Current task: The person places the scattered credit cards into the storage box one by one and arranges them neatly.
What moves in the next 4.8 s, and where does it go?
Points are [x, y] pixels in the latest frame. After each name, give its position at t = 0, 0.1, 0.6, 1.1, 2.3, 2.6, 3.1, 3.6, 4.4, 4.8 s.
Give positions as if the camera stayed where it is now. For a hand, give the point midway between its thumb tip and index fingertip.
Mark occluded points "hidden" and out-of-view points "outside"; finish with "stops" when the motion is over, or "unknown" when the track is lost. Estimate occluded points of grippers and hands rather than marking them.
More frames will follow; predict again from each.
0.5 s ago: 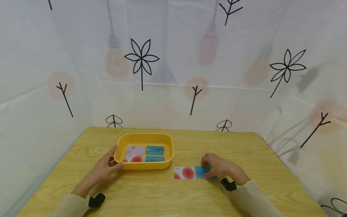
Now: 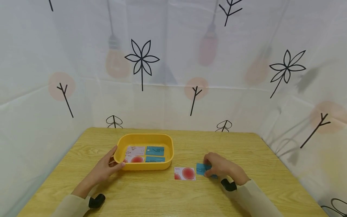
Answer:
teal VIP card: [207, 171] [205, 167] [205, 167] [205, 166] [204, 164] [204, 164] [204, 163] [202, 160] [196, 154] [189, 148]
right hand: [209, 170] [209, 169] [210, 168] [210, 167] [207, 165] [207, 165] [207, 165] [206, 161] [199, 155] [192, 150]

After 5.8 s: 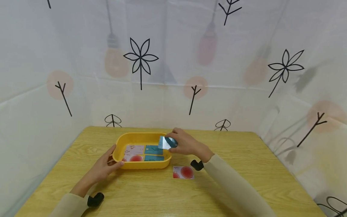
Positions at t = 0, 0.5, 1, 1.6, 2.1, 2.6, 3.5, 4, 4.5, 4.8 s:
teal VIP card: [168, 143] [160, 142] [153, 140] [146, 138] [141, 140] [136, 142] [134, 147] stops
right hand: [172, 145] [162, 143] [156, 141] [149, 140] [145, 141] [140, 143] [137, 149] stops

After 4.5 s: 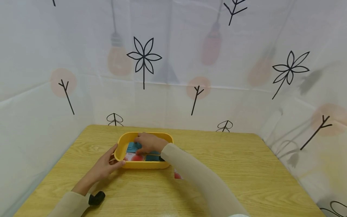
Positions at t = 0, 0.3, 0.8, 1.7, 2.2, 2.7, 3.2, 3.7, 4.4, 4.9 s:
pink card with red circle: [177, 175] [177, 175] [177, 175] [177, 175] [177, 175] [177, 175] [177, 175] [177, 175] [187, 173] [187, 173]
right hand: [139, 149] [139, 149] [138, 144] [157, 141] [174, 142] [184, 149] [187, 156] [189, 161] [191, 170] [193, 171]

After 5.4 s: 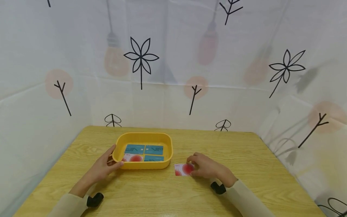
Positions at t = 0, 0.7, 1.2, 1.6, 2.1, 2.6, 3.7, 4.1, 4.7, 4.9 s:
pink card with red circle: [185, 169] [185, 169] [186, 169] [186, 169] [186, 167] [186, 167] [187, 165] [189, 162] [191, 158] [191, 156]
right hand: [193, 169] [191, 169] [192, 168] [193, 169] [192, 169] [191, 169] [192, 167] [194, 164] [196, 160] [196, 159]

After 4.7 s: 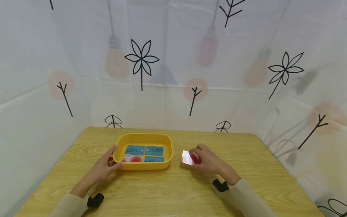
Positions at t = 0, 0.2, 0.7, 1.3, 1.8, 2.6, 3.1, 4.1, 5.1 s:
pink card with red circle: [191, 159] [191, 157] [188, 153] [183, 149] [173, 147] [161, 145] [157, 144] [154, 148] [154, 149]
right hand: [196, 160] [196, 159] [194, 155] [187, 151] [178, 149] [166, 148] [161, 146] [157, 149] [157, 152]

